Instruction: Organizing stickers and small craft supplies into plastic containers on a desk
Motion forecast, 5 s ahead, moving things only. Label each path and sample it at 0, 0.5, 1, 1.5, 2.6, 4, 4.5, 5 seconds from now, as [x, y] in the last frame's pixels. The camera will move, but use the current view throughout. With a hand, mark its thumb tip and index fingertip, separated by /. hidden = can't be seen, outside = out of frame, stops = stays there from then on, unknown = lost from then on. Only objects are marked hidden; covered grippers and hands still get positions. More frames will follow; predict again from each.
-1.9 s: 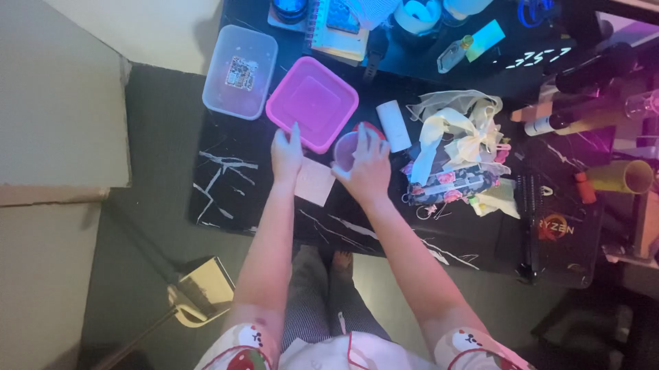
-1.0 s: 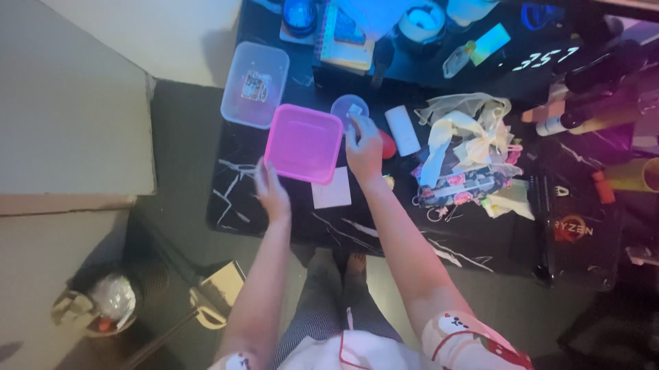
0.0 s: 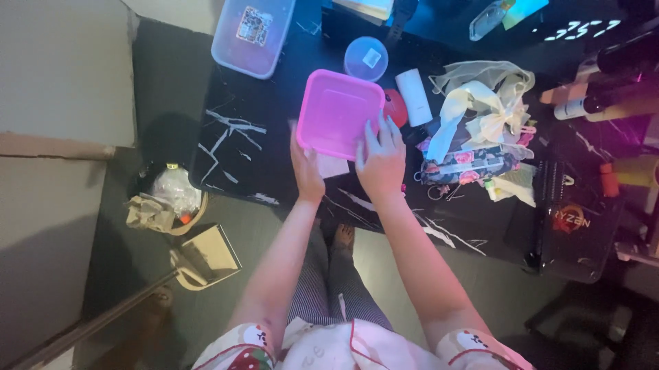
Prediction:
pink square lid: [340, 114] [345, 105] [356, 102] [349, 92] [409, 76] [412, 94] stops
clear square container: [340, 118] [345, 110] [354, 108] [348, 103] [352, 113] [326, 98] [327, 108] [339, 116]
white square paper pad: [333, 166] [333, 166] [333, 166] [333, 166] [333, 166] [333, 166] [427, 126] [335, 133]
left hand: [307, 145]/[295, 126] [368, 136]/[320, 113] [361, 139]/[324, 103] [364, 142]/[309, 98] [365, 134]/[360, 140] [287, 102]/[286, 96] [290, 109]/[288, 105] [303, 117]/[300, 112]
right hand: [360, 141]/[366, 123] [358, 157]/[352, 136] [346, 156]/[347, 139] [348, 140]/[348, 124] [392, 116]/[415, 120] [332, 170]/[357, 153] [430, 126]/[434, 130] [338, 102]/[337, 90]

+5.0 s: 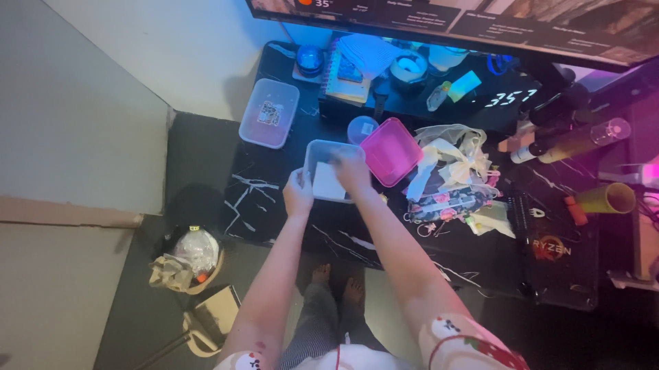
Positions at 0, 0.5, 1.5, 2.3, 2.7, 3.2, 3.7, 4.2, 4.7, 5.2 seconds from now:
white ribbon bows: [458, 161] [458, 161] [458, 161] [458, 161] [461, 153] [430, 144] [424, 144] [389, 142] [323, 140] [272, 130]
left hand: [307, 173]/[304, 170] [308, 175]/[306, 168] [307, 176]/[307, 158] [387, 195]/[383, 180] [409, 198]/[412, 186] [432, 169]/[396, 113] [410, 156]/[411, 138] [373, 156]/[371, 142] [346, 183]/[337, 175] [273, 174]/[261, 175]
right hand: [333, 161]/[332, 152] [340, 164]/[340, 161] [348, 162]/[346, 152] [434, 188]/[458, 186] [447, 174]/[467, 159] [453, 177]/[440, 174] [450, 152]/[459, 125] [408, 142]/[411, 142] [335, 116]/[338, 115] [289, 106]/[298, 103]

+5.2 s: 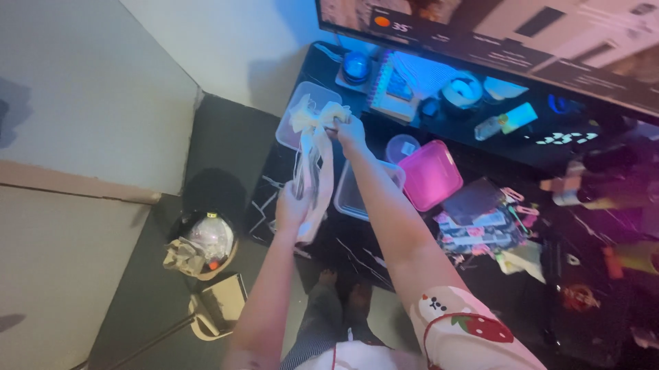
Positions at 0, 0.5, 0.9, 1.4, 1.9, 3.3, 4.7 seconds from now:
dark translucent phone case: [472, 200] [472, 200] [472, 200] [472, 200] [476, 207] [323, 189] [277, 206]
floral fabric pouch: [479, 230] [479, 230] [479, 230] [479, 230] [517, 239] [482, 228] [482, 228]
left hand: [312, 187]/[297, 184] [359, 178]/[356, 161] [398, 200]/[401, 185] [459, 235]/[467, 213] [477, 235]/[471, 230] [311, 182]/[305, 184] [463, 228]/[463, 218]
right hand: [334, 115]/[342, 112] [362, 142]/[369, 137] [405, 193]/[412, 185] [470, 232]/[477, 228] [490, 243]/[490, 241] [341, 216]/[341, 203] [464, 236]/[471, 227]

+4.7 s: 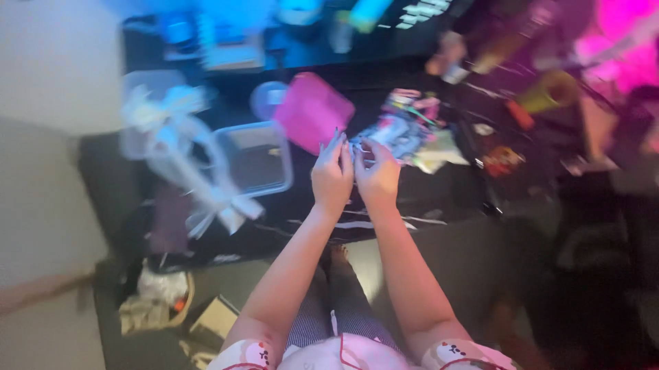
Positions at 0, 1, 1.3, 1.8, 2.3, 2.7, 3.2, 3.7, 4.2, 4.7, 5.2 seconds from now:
tiny white bottle: hidden hidden [434, 157] [383, 108] [366, 101] stops
purple hair accessory with strand: hidden hidden hidden hidden hidden hidden hidden [387, 167] [395, 149] [370, 144] [356, 79]
left hand: [347, 145]/[345, 135] [394, 151]/[391, 141] [410, 166]/[414, 149] [378, 162]/[381, 145] [378, 160]/[377, 143] [385, 161]/[388, 150] [381, 173]/[382, 162] [384, 177]/[392, 157] [403, 159]/[398, 148] [365, 143]/[363, 149] [365, 87]/[370, 94]
right hand: [357, 152]/[360, 140] [413, 164]/[420, 162] [431, 159]/[436, 157] [385, 112]/[380, 101] [417, 116]/[421, 112] [397, 169]/[406, 154] [390, 175]/[394, 173] [390, 177]/[395, 172] [415, 150]/[410, 149] [375, 147]/[383, 137] [371, 150]/[369, 150]

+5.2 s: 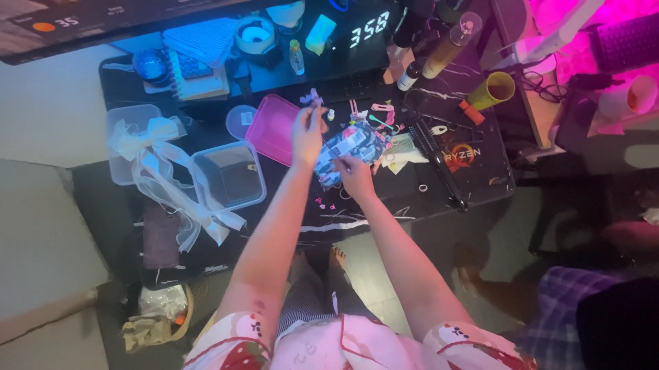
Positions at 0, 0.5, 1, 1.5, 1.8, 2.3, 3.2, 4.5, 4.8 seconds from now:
pink square lid: [278, 128] [278, 128] [278, 128] [278, 128] [278, 128] [278, 128] [293, 123] [301, 118] [301, 118]
purple hair accessory with strand: [312, 101] [293, 129] [266, 143] [212, 167] [221, 178] [224, 182] [230, 190] stops
red computer mouse: hidden hidden hidden hidden hidden hidden [269, 146] [285, 133] [339, 121]
left hand: [317, 109]/[323, 114] [304, 140]/[304, 144] [266, 151]/[269, 151] [215, 177]/[218, 176] [212, 186]/[214, 193] [228, 178]/[227, 181] [288, 150]/[266, 152] [277, 130]/[268, 124] [331, 122]/[321, 111]
right hand: [335, 161]/[333, 161] [321, 145]/[322, 142] [273, 154]/[274, 150] [225, 173]/[223, 170] [233, 174]/[230, 164] [228, 175]/[218, 162] [299, 147]/[316, 139] [287, 131]/[290, 126] [344, 123]/[348, 118]

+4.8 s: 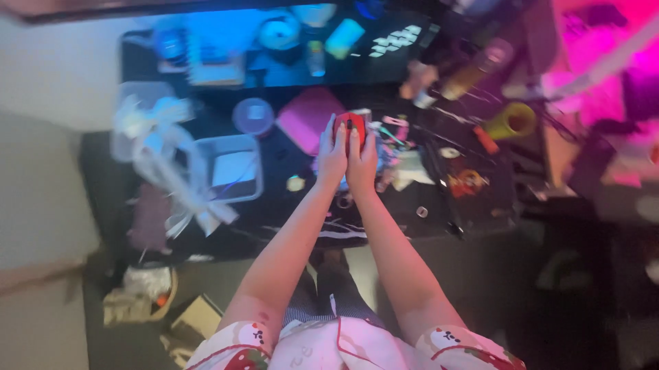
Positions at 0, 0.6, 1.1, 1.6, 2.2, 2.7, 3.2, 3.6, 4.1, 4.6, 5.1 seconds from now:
red computer mouse: [350, 128] [513, 186] [501, 197] [499, 200] [499, 200] [499, 200] [499, 200] hidden hidden hidden hidden
small thin hair clip: hidden hidden hidden hidden hidden hidden hidden [372, 124] [287, 133] [212, 151] [289, 134]
left hand: [342, 128]/[334, 115] [503, 179]/[497, 166] [483, 189]/[485, 183] [461, 165]/[464, 157] [302, 154]/[299, 147] [286, 170]/[284, 163] [358, 138]/[357, 130] [359, 132]/[357, 125] [284, 130]/[282, 125] [195, 154]/[196, 151] [284, 135]/[284, 131]
right hand: [355, 132]/[360, 127] [526, 186]/[522, 184] [507, 202]/[512, 203] [486, 169]/[500, 164] [327, 139]/[334, 126] [290, 161]/[295, 147] [389, 138]/[394, 132] [377, 127]/[379, 123] [290, 139]/[291, 135] [227, 154]/[229, 148] [290, 140]/[295, 133]

